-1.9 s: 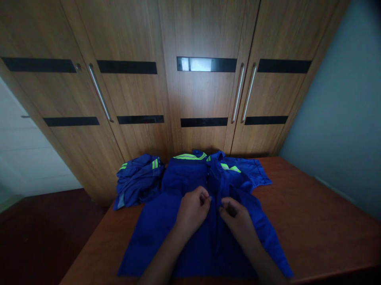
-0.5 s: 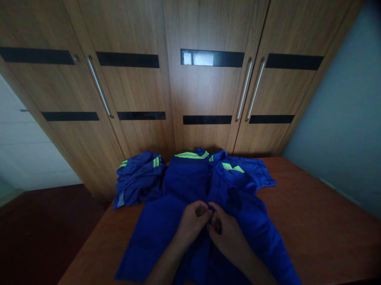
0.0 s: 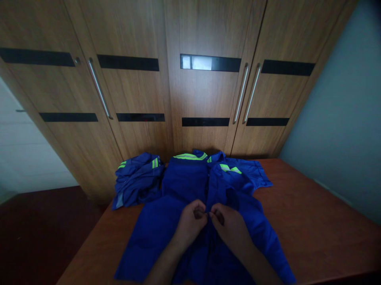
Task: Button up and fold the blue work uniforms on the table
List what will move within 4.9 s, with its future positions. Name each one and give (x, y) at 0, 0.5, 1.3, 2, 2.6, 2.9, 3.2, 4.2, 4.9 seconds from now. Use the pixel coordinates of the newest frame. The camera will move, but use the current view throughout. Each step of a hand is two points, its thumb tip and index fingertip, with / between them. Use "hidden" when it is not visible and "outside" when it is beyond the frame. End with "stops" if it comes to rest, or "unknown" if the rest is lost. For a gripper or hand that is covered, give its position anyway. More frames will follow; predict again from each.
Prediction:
blue work shirt with reflective stripes: (208, 222) (208, 222) (209, 220) (207, 216) stops
left hand: (207, 217)/(206, 213) (207, 215)/(207, 212) (204, 207)/(208, 209) (202, 188)/(206, 191) (207, 185)/(206, 182) (207, 187)/(209, 185) (206, 188)/(212, 188) (207, 189)/(207, 181) (210, 191)/(210, 185)
right hand: (213, 214)/(211, 217) (213, 207)/(214, 214) (216, 189)/(221, 188) (219, 188)/(218, 187) (210, 186)/(210, 185) (212, 187)/(212, 186) (210, 189)/(210, 186) (213, 188)/(209, 186) (215, 185)/(214, 191)

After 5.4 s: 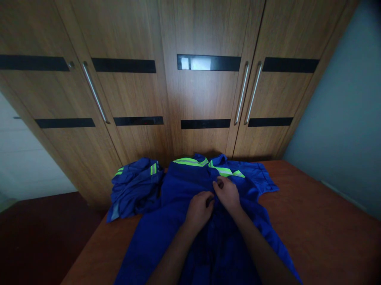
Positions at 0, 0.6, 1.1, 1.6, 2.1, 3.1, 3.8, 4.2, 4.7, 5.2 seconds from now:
left hand: (212, 202)/(216, 201) (213, 182)/(212, 180) (211, 184)/(211, 184) (208, 187)/(211, 186) (209, 186)/(210, 186) (215, 179)/(214, 179) (211, 179)/(208, 179) (210, 180)/(211, 179) (211, 182)/(215, 180) (209, 183)/(213, 181)
right hand: (217, 182)/(216, 183) (223, 178)/(221, 181) (226, 177)/(224, 175) (225, 176)/(223, 174) (225, 176)/(223, 174) (218, 179)/(218, 178) (217, 180)/(217, 181) (217, 180)/(217, 181) (215, 182)/(215, 179) (213, 185)/(212, 180)

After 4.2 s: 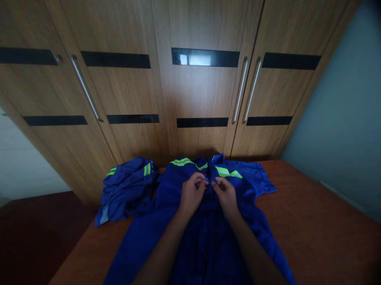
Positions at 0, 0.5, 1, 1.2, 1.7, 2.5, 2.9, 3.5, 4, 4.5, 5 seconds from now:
left hand: (205, 182)/(206, 180) (206, 184)/(210, 181) (205, 185)/(208, 183) (205, 183)/(207, 183) (203, 184)/(205, 184) (207, 185)/(209, 184) (212, 195)/(215, 194) (203, 179)/(209, 178) (208, 179)/(206, 180) (206, 168)/(207, 167) (206, 175)/(208, 175)
right hand: (212, 181)/(213, 182) (210, 184)/(211, 181) (208, 187)/(207, 181) (210, 184)/(207, 180) (209, 185)/(206, 183) (213, 183)/(214, 189) (216, 179)/(216, 184) (219, 178)/(217, 174) (221, 176)/(222, 172) (220, 175)/(221, 167) (213, 180)/(212, 173)

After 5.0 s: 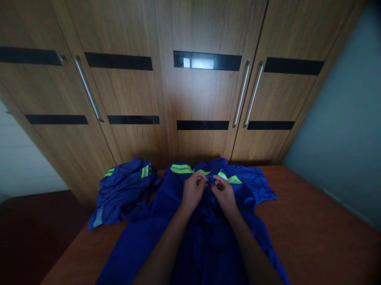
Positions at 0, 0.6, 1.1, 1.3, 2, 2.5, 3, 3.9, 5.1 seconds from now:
left hand: (205, 180)/(207, 180) (202, 183)/(205, 183) (203, 183)/(206, 183) (203, 184)/(206, 183) (203, 183)/(205, 182) (202, 183)/(206, 182) (203, 185)/(209, 186) (202, 184)/(202, 183) (210, 201)/(217, 201)
right hand: (212, 185)/(212, 178) (212, 187)/(213, 175) (212, 191)/(208, 178) (212, 190)/(209, 178) (213, 188)/(211, 180) (212, 190)/(208, 181) (209, 194)/(207, 184) (203, 196)/(201, 181) (218, 180)/(221, 186)

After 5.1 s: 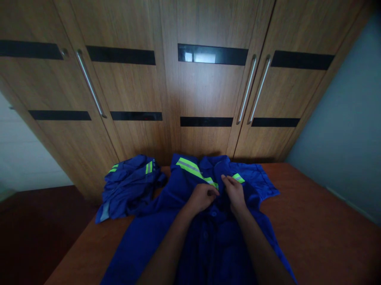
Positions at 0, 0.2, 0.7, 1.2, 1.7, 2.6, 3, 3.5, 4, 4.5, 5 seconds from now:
left hand: (213, 196)/(221, 196) (211, 195)/(220, 196) (215, 174)/(216, 172) (217, 175)/(218, 173) (211, 160)/(212, 160) (214, 175)/(219, 176) (214, 176)/(219, 176) (212, 174)/(214, 173) (213, 177)/(214, 175) (216, 178)/(218, 177) (213, 176)/(215, 177)
right hand: (222, 176)/(224, 183) (225, 178)/(227, 176) (234, 177)/(236, 179) (237, 176)/(239, 180) (230, 175)/(230, 170) (216, 180)/(219, 174) (215, 184)/(216, 173) (213, 185)/(214, 171) (220, 178)/(217, 175) (223, 175)/(222, 180) (219, 176)/(219, 182)

